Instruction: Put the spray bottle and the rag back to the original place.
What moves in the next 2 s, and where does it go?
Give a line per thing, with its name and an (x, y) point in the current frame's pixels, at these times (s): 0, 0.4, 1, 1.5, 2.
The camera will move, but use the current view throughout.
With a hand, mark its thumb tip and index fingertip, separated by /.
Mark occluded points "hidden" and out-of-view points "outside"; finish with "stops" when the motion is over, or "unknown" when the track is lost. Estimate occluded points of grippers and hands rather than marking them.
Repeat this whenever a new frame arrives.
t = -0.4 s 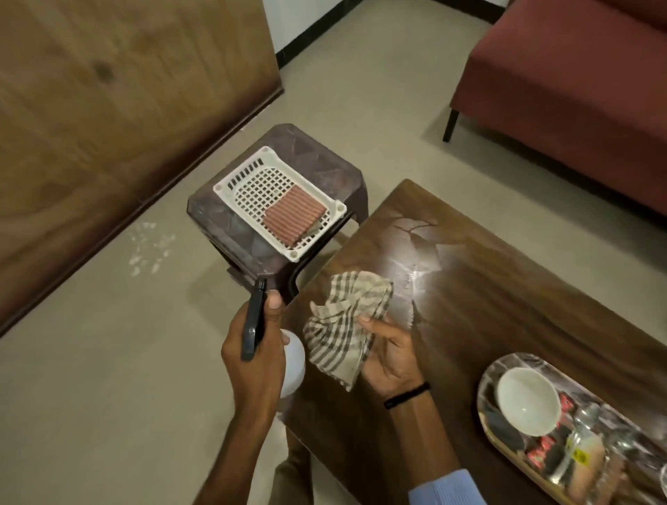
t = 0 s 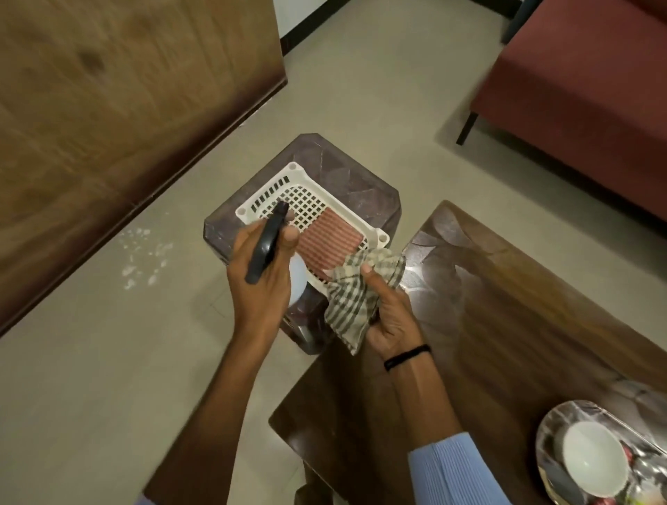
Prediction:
white spray bottle with black trigger: (283, 266) (275, 195) stops
checkered rag: (360, 293) (327, 242) (320, 240) (325, 240) (327, 238)
left hand: (291, 230)/(289, 219) (287, 161)/(288, 162) (283, 160)/(281, 158) (289, 174)/(277, 167) (284, 195)/(268, 183)
right hand: (359, 271)/(354, 264) (326, 222)/(323, 222) (317, 242)/(335, 213) (305, 246)/(322, 220) (305, 248)/(322, 221)

